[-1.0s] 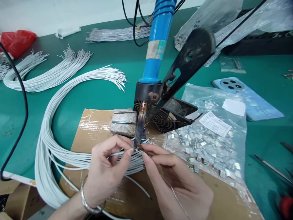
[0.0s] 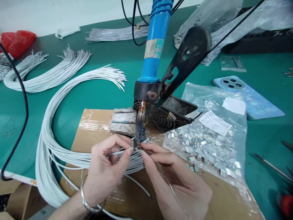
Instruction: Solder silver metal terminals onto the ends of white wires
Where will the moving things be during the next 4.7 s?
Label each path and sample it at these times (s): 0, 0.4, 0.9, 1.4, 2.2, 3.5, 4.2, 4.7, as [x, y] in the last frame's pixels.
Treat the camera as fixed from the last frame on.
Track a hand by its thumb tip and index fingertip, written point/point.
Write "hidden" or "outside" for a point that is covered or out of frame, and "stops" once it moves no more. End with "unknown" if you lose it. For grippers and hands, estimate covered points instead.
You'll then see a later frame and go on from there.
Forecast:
white wire: [116, 153] [117, 153] [117, 154] [118, 189] outside stops
white wire: hidden hidden hidden hidden [109, 175] [123, 191] [122, 195] [122, 204]
thin solder wire: [173, 191] [172, 192] [172, 192] [231, 190] [201, 188] outside outside [170, 218]
silver metal terminal: [136, 149] [136, 149] [136, 149] [144, 183] outside stops
silver metal terminal: hidden hidden hidden hidden hidden [138, 193] [138, 197] outside
left hand: [132, 147]/[133, 154] [132, 147]/[133, 154] [133, 148]/[132, 155] [133, 180]/[134, 190] [103, 180]/[109, 174] [138, 189]/[133, 199] [140, 196]/[127, 199] outside
right hand: [143, 154]/[145, 164] [143, 156]/[145, 165] [144, 156]/[146, 168] [269, 195]/[214, 171] [227, 194]/[200, 188] [139, 196]/[135, 190] [139, 197]/[134, 196] [139, 217]/outside

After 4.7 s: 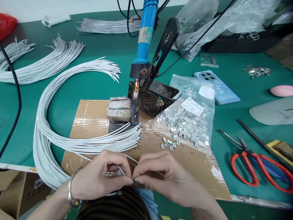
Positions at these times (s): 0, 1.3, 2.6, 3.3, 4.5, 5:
white wire: [121, 171] [121, 160] [118, 155] [118, 153] [117, 138] [117, 134]
thin solder wire: [158, 173] [165, 174] [165, 168] [164, 166] [155, 159] [155, 157]
silver metal terminal: [134, 182] [135, 159] [136, 151] [134, 150] [131, 134] [131, 130]
left hand: [134, 180]/[129, 185] [131, 156]/[127, 167] [127, 150]/[127, 156] [128, 150]/[129, 155] [127, 136]/[126, 138] [127, 132]/[126, 135]
right hand: [135, 176]/[132, 187] [136, 159]/[135, 166] [139, 148]/[137, 146] [137, 148]/[135, 146] [146, 146]/[146, 155] unknown

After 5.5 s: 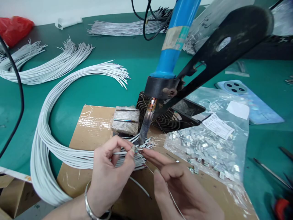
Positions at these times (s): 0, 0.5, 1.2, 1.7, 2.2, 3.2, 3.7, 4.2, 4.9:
thin solder wire: [170, 194] [176, 192] [181, 196] [181, 196] [181, 197] [182, 198] [176, 193] stops
left hand: [133, 152]/[132, 156] [133, 146]/[132, 149] [134, 145]/[132, 148] [135, 145]/[132, 149] [135, 145]/[132, 148] [135, 146]/[133, 148] [135, 146]/[132, 148] [134, 146]/[132, 148] [135, 147]/[133, 150]
right hand: [155, 166]/[157, 185] [158, 161]/[160, 179] [159, 160]/[162, 180] [158, 159]/[161, 180] [158, 159]/[161, 179] [157, 158]/[160, 177] [153, 160]/[158, 176] stops

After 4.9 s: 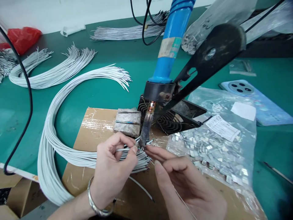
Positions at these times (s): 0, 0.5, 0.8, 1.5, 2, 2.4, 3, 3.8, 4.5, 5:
right hand: [156, 160]/[161, 177] [153, 160]/[160, 177] [155, 160]/[159, 178] [153, 160]/[158, 176] [152, 161]/[157, 178] [154, 160]/[157, 176] [153, 159]/[157, 173] [152, 161]/[156, 174] stops

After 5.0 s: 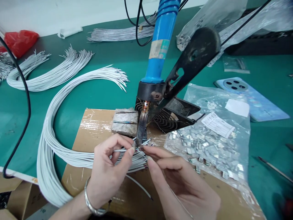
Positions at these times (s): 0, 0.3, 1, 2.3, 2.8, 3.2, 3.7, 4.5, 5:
white wire: [119, 151] [119, 151] [121, 173] [127, 211] stops
white wire: hidden hidden hidden [129, 183] [127, 193] [123, 191] [114, 183] [118, 192] [119, 189]
thin solder wire: [174, 194] [175, 194] [223, 198] outside outside outside outside outside outside
silver metal terminal: [138, 149] [138, 149] [139, 171] [142, 215] stops
silver metal terminal: hidden hidden hidden hidden [178, 180] hidden hidden [148, 190] [171, 189]
left hand: [134, 148]/[132, 155] [135, 147]/[133, 154] [136, 170]/[134, 179] [119, 185]/[123, 189] [136, 195]/[135, 201] [135, 189]/[125, 198] [125, 179]/[117, 186] [127, 188]/[120, 195] [126, 187]/[129, 192]
right hand: [148, 159]/[152, 173] [148, 159]/[152, 173] [240, 190]/[201, 176] [177, 173]/[176, 172] [183, 180]/[179, 177] [177, 181]/[179, 179] [183, 186]/[185, 184] [151, 190]/[145, 186] outside

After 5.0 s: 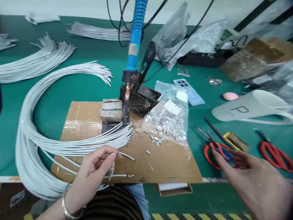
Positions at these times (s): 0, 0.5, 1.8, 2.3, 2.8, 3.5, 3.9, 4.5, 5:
white wire: [111, 157] [106, 162] [107, 165] [106, 165] [104, 158] [107, 161] [105, 166] [106, 168] [104, 161]
thin solder wire: [150, 165] [150, 165] [150, 165] [150, 165] [150, 165] [140, 173] [144, 171] [149, 173] [147, 162]
red-handled scissors: [214, 146] hidden [126, 177] [219, 159] [203, 141] stops
left hand: [117, 153]/[118, 159] [113, 155]/[115, 165] [114, 161]/[118, 168] [112, 160]/[116, 168] [113, 154]/[110, 165] [117, 156]/[111, 165] [119, 162]/[111, 170] [120, 161]/[115, 173] [119, 154]/[116, 161]

